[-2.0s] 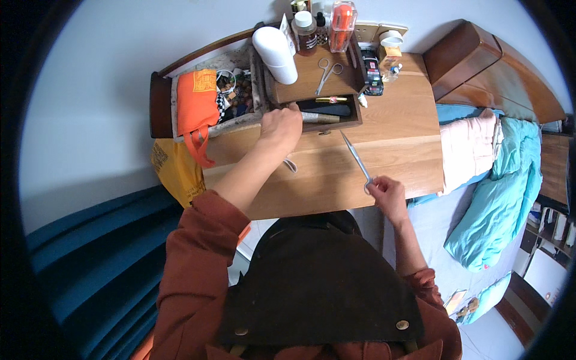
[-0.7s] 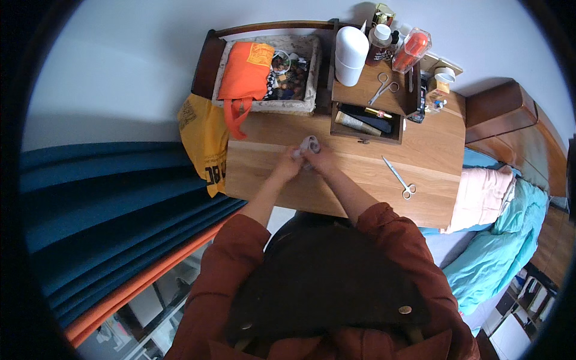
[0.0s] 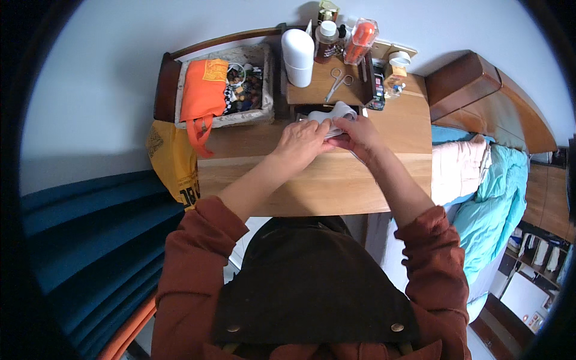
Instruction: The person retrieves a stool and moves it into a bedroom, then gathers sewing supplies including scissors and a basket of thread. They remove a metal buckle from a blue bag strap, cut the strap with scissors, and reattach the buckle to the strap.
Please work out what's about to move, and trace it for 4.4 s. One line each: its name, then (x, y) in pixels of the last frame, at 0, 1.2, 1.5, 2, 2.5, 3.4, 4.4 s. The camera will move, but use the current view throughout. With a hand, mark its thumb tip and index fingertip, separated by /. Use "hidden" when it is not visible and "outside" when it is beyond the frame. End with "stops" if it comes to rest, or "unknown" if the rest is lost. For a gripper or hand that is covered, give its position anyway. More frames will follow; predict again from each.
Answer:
large silver scissors: (381, 170) (381, 170) (381, 170) (381, 170) (381, 170) (370, 175) (323, 253)
left hand: (329, 145)/(327, 119) (311, 123)/(307, 123) (314, 126)/(307, 119) (317, 124)/(316, 119) (257, 199)/(261, 198) (256, 257)/(257, 256) (317, 243)/(315, 251)
right hand: (335, 118)/(332, 121) (329, 122)/(333, 120) (330, 121)/(331, 118) (338, 127)/(332, 117) (352, 162)/(352, 152) (366, 180)/(374, 185) (365, 302)/(368, 301)

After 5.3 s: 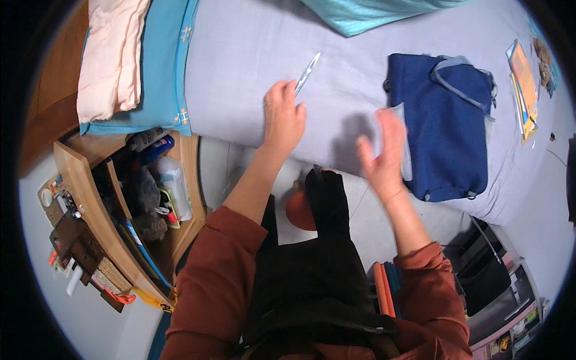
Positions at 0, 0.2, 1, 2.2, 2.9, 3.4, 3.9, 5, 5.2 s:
large silver scissors: (303, 79) (296, 94) stops
yellow-green basket of thread: (168, 209) (168, 209) (168, 209) (168, 209) (170, 203) (182, 205) (191, 178) (257, 151) (266, 143)
left hand: (302, 105)/(294, 84) (277, 132)/(270, 107) (259, 164)/(256, 150) (194, 207)/(188, 207) (171, 195)/(172, 188) (197, 199)/(197, 195) (202, 179)/(200, 173) (216, 186)/(209, 176) (177, 191)/(173, 188)
right hand: (365, 139)/(376, 115) (303, 204)/(302, 191) (309, 188)/(309, 183) (258, 175)/(257, 170) (299, 158)/(300, 153) (297, 156)/(296, 152) (277, 167)/(274, 162) (291, 159)/(287, 148) (297, 153)/(294, 143)

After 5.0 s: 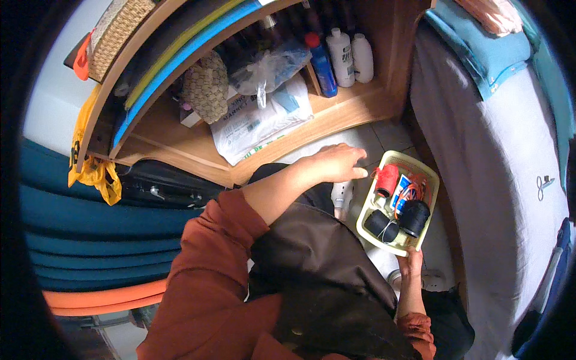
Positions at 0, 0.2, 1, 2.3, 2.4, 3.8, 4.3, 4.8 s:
white plastic bag roll: hidden hidden hidden outside outside outside outside (382, 32)
blue strap with metal buckles: hidden hidden hidden outside outside hidden hidden (369, 3)
left hand: (362, 173)/(360, 155) (320, 108)/(316, 102) (211, 104)/(198, 89) (118, 92)/(113, 92) (117, 94)/(113, 94) (357, 15)/(376, 7) outside (387, 38)/(399, 34)
right hand: (407, 247)/(410, 234) (407, 249)/(411, 236) (412, 241)/(418, 240) (408, 233)/(414, 230) (410, 230)/(415, 227) outside outside outside

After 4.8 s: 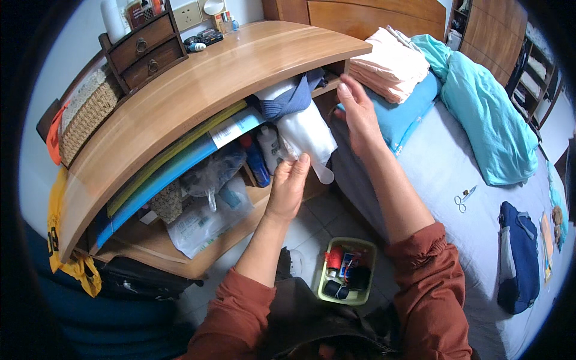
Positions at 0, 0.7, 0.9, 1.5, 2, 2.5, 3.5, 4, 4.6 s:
white plastic bag roll: (301, 126) (384, 183) (372, 203) (361, 184) (334, 194) (309, 180) (288, 116) (269, 84) (297, 84)
blue strap with metal buckles: (290, 97) (377, 199) (375, 217) (370, 224) (381, 232) (380, 240) (346, 282) (349, 282) (363, 282)
left hand: (303, 157)/(311, 149) (372, 230)/(365, 186) (394, 232)/(386, 209) (390, 201)/(391, 189) (349, 173)/(361, 173) (320, 169)/(324, 168) (292, 85)/(295, 87) (276, 45)/(278, 48) (287, 48)/(282, 49)
right hand: (336, 87)/(331, 84) (409, 198)/(399, 185) (411, 237)/(408, 211) (446, 240)/(436, 236) (472, 242)/(465, 249) (466, 270)/(453, 266) (377, 287)/(377, 283) (381, 282)/(379, 276) (382, 281)/(380, 276)

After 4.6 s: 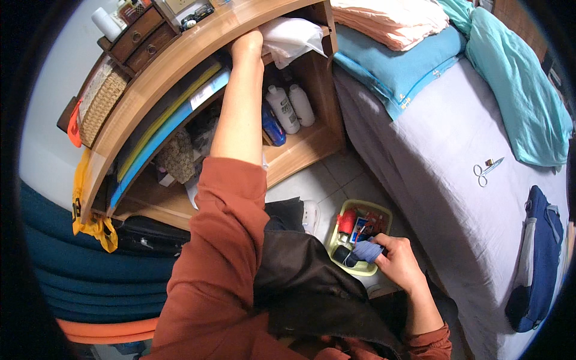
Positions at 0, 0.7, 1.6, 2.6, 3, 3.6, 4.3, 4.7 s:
white plastic bag roll: (290, 40) (284, 42) (285, 42) (267, 43) stops
blue strap with metal buckles: (365, 251) (355, 249) (422, 222) (384, 202) (403, 233) (419, 234) (420, 229) (445, 213)
left hand: (254, 7)/(256, 9) (249, 17)/(239, 20) (297, 52)/(297, 36) (317, 134)/(321, 133) (372, 206)/(380, 191) (390, 233)/(398, 233) (371, 162)/(367, 178) (349, 143)/(340, 158)
right hand: (373, 253)/(372, 247) (364, 249)/(364, 241) (444, 210)/(438, 208) (431, 256)/(433, 248) (436, 246)/(428, 231) (437, 243)/(439, 226) (440, 260)/(430, 254) (501, 271)/(489, 278)

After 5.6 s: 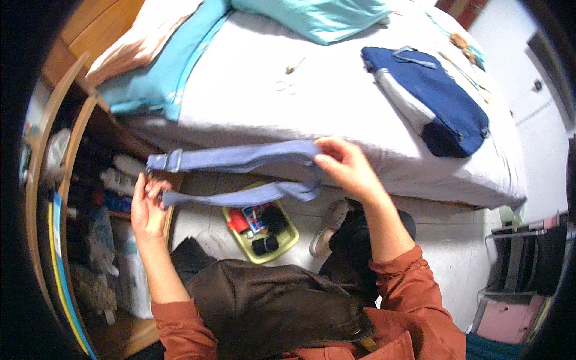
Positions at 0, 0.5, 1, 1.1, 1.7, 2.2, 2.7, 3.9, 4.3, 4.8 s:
blue strap with metal buckles: (241, 160) (180, 170) (196, 196) (196, 202) (188, 174) (262, 137) (322, 141) (224, 206) (203, 208) (187, 221)
navy blue fabric bag: (428, 99) (440, 101) (412, 116) (412, 116) (412, 116) (410, 132) (400, 133) (408, 130) stops
left hand: (140, 173)/(148, 186) (161, 161)/(166, 162) (139, 192)/(146, 191) (135, 193)/(143, 190) (152, 174)/(156, 165) (275, 137)/(275, 113) (346, 110)/(340, 114) (218, 177)/(219, 172) (183, 180)/(182, 168) (160, 183)/(162, 169)
right hand: (321, 158)/(321, 146) (413, 98)/(415, 100) (297, 196)/(292, 185) (286, 208)/(286, 198) (334, 113)/(340, 96) (365, 172)/(365, 162) (362, 178)/(363, 170) outside outside (252, 224)/(246, 214)

